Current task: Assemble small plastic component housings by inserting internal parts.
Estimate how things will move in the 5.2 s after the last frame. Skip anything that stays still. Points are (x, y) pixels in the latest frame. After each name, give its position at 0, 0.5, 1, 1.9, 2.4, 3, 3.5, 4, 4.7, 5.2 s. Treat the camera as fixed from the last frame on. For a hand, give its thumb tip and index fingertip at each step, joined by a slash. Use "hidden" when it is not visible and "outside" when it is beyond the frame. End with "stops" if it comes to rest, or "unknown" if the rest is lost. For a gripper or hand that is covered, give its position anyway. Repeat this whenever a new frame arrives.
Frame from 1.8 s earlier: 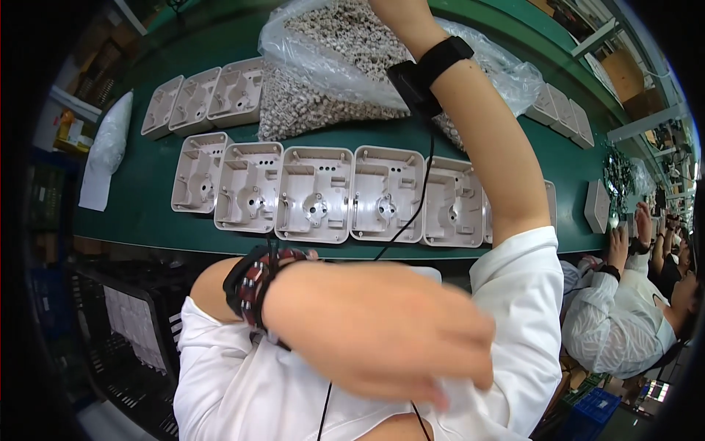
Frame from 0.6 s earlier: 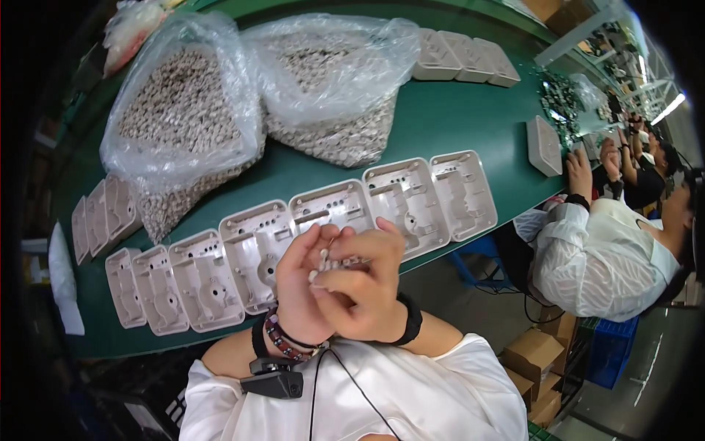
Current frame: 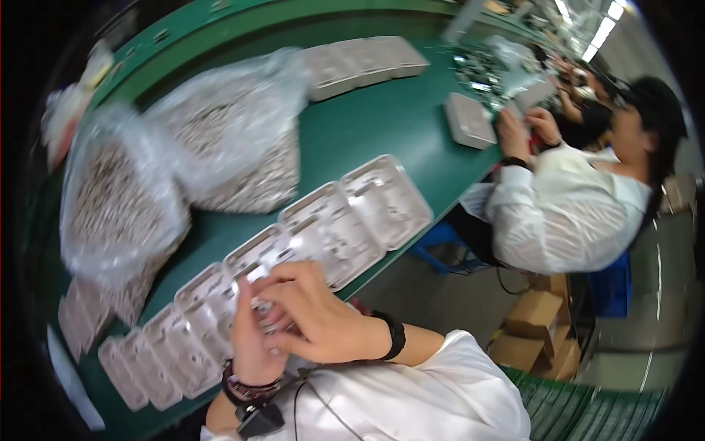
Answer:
beige plastic housing: (121, 373) (121, 373) (99, 380) (105, 393) (108, 399) stops
beige plastic housing: (151, 369) (151, 369) (118, 380) (122, 393) (124, 399) stops
beige plastic housing: (183, 351) (183, 351) (138, 365) (135, 379) stops
beige plastic housing: (213, 309) (213, 309) (158, 336) (153, 353) stops
beige plastic housing: (260, 259) (260, 259) (202, 297) (180, 321) stops
beige plastic housing: (331, 232) (331, 232) (256, 275) (224, 285) stops
beige plastic housing: (387, 202) (380, 200) (313, 234) (292, 248) (292, 248) (292, 248) (292, 248) (292, 248) (305, 269) (277, 290)
handful of small beige plastic buttons: (268, 318) (250, 331) (201, 340) (239, 340) (254, 320) (249, 312) (234, 305) (201, 319) (204, 333) (212, 326)
small beige button strip: hidden hidden hidden (247, 324) (277, 294) (277, 292) hidden hidden hidden hidden
left hand: (241, 279)/(275, 285) (239, 290)/(250, 314) (176, 311)/(196, 321) (220, 306)/(232, 311) (270, 312)/(274, 310) (270, 308)/(266, 310) (246, 306)/(243, 301) (208, 320)/(207, 311) (213, 331)/(209, 321) (224, 328)/(221, 306)
right hand: (286, 307)/(285, 272) (409, 190)/(403, 183) (335, 233)/(343, 211) (255, 338)/(250, 321) (292, 303)/(275, 292) (285, 303)/(272, 285) (300, 252)/(291, 243) (297, 221)/(292, 218) (307, 234)/(300, 232) (273, 286)/(248, 280)

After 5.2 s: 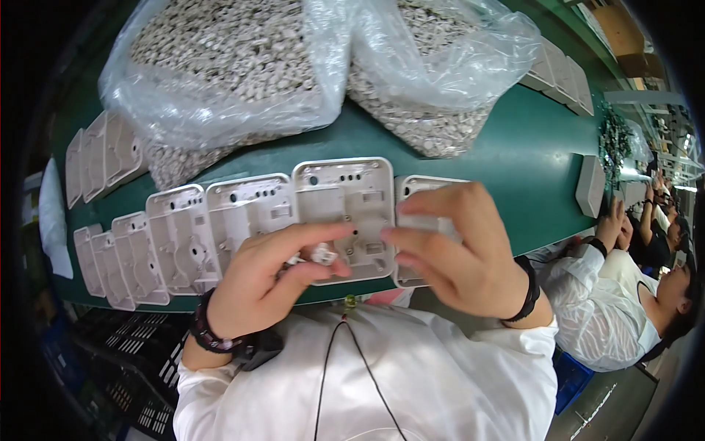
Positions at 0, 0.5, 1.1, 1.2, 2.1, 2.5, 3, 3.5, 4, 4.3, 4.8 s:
handful of small beige plastic buttons: (308, 257) (294, 290) (215, 279) (213, 279) (221, 286) (226, 297) (204, 280) (199, 297) (174, 296) (176, 295) (170, 296)
small beige button strip: (323, 255) (322, 302) hidden hidden hidden hidden hidden hidden hidden hidden hidden
left hand: (324, 267)/(335, 240) (342, 316)/(308, 290) (237, 287)/(240, 271) (232, 289)/(238, 271) (185, 253)/(240, 226) (173, 268)/(259, 221) (240, 272)/(221, 248) (225, 273)/(211, 269) (191, 274)/(184, 268) (194, 275)/(187, 269) (116, 306)/(170, 224)
right hand: (415, 249)/(403, 234) (342, 312)/(335, 298) (362, 184)/(365, 179) (360, 183)/(363, 177) (367, 197)/(352, 179) (264, 272)/(241, 267) (258, 271)/(236, 264) (242, 252)/(231, 243) (274, 194)/(278, 187) (280, 194)/(281, 188) (229, 269)/(206, 256)

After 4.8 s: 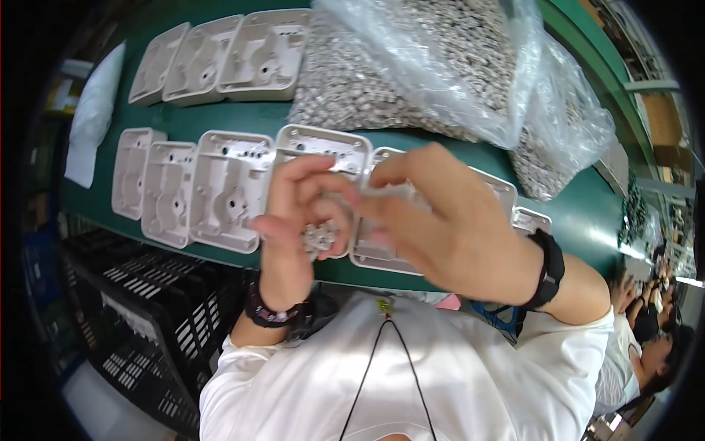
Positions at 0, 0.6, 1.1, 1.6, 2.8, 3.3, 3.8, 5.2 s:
handful of small beige plastic buttons: (318, 237) (302, 237) (290, 237) (266, 241) (228, 251) (273, 199) (265, 232) (185, 242)
small beige button strip: hidden (331, 217) (331, 238) hidden hidden hidden hidden hidden
left hand: (238, 223)/(324, 161) (284, 223)/(332, 171) (357, 253)/(314, 219) (306, 240)/(291, 226) (150, 238)/(194, 226) (243, 164)/(263, 157) (291, 213)/(297, 201) (167, 250)/(183, 228)
right hand: (395, 228)/(386, 207) (374, 232)/(352, 210) (355, 233)/(340, 219) (340, 205)/(336, 195) (262, 266)/(271, 239) (298, 224)/(301, 200) (324, 221)/(274, 189) (242, 150)/(231, 146)

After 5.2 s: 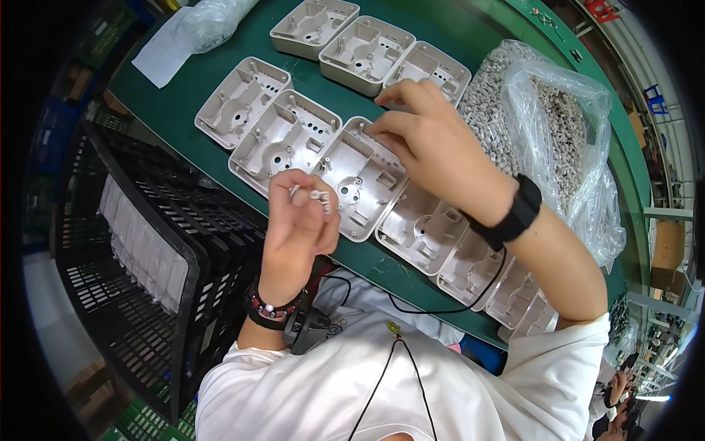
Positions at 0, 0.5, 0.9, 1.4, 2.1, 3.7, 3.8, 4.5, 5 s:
handful of small beige plastic buttons: (316, 200) (319, 233) (293, 254) (183, 289) (162, 254) (223, 228) (214, 232) (154, 274) (161, 255)
left hand: (298, 196)/(312, 185) (297, 237)/(320, 202) (335, 265)/(301, 200) (150, 281)/(170, 247) (136, 242)/(136, 230) (243, 211)/(245, 207) (228, 213)/(234, 210) (116, 269)/(137, 267) (125, 249)/(145, 229)
right hand: (389, 150)/(383, 141) (341, 239)/(325, 220) (346, 251)/(336, 239) (319, 116)/(322, 112) (330, 120)/(329, 121) (269, 209)/(258, 192) (257, 212)/(247, 196) (283, 79)/(283, 73) (262, 87)/(253, 79)

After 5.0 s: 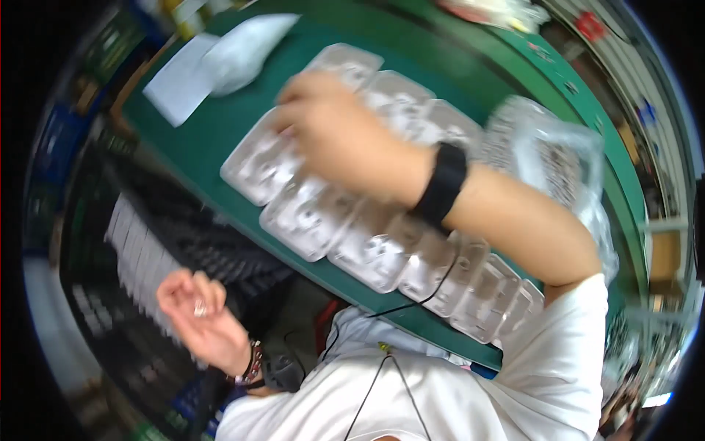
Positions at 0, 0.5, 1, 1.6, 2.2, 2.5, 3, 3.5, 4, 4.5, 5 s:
small beige button strip: hidden hidden (394, 239) (377, 228) hidden hidden hidden hidden hidden hidden hidden
left hand: (161, 302)/(182, 284) (347, 153)/(329, 146) (342, 181)/(398, 173) (332, 183)/(399, 170) (242, 200)/(294, 145) (224, 223)/(265, 174) (212, 243)/(245, 204) (220, 244)/(243, 219) (234, 239)/(248, 219) (295, 186)/(307, 172) (429, 195)/(440, 189)
right hand: (293, 150)/(283, 141) (393, 220)/(397, 202) (415, 252)/(417, 236) (407, 242)/(405, 228) (432, 107)/(438, 100) (445, 113)/(443, 101) (439, 125)/(430, 114) (441, 122)/(433, 115) (436, 123)/(429, 116) (553, 186)/(551, 176) (527, 174)/(528, 156)

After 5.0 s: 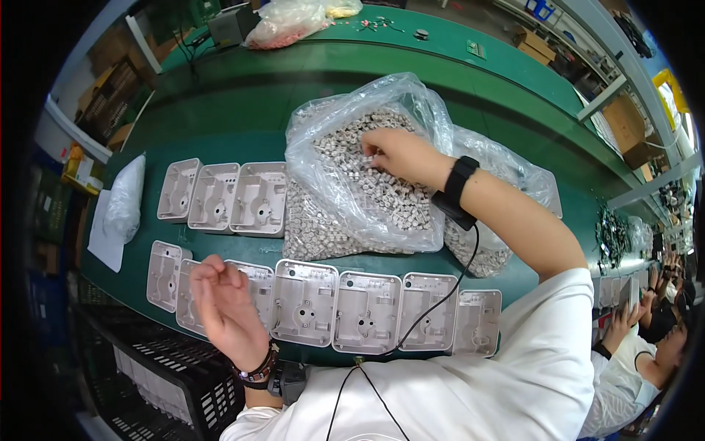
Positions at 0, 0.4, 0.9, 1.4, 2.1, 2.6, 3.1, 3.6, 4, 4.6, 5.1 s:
small beige button strip: (371, 161) (376, 156) (396, 181) (271, 234) hidden hidden hidden hidden hidden hidden hidden
small beige button strip: hidden hidden (359, 188) (254, 241) (170, 291) (181, 313) (190, 304) (168, 267) hidden hidden hidden
left hand: (204, 281)/(210, 272) (342, 193)/(333, 175) (354, 177)/(354, 179) (261, 243)/(283, 253) (170, 285)/(171, 276) (177, 314)/(176, 305) (196, 302)/(175, 288) (190, 342)/(187, 333) (246, 339)/(241, 338) (252, 343)/(245, 340) (251, 344)/(246, 342)
right hand: (373, 166)/(364, 148) (384, 166)/(378, 141) (401, 196)/(403, 176) (278, 253)/(270, 231) (223, 157)/(226, 150) (243, 169)/(240, 167) (191, 278)/(180, 275) (179, 256)/(174, 256) (192, 155)/(190, 151) (205, 159)/(203, 157) (205, 162)/(201, 160)

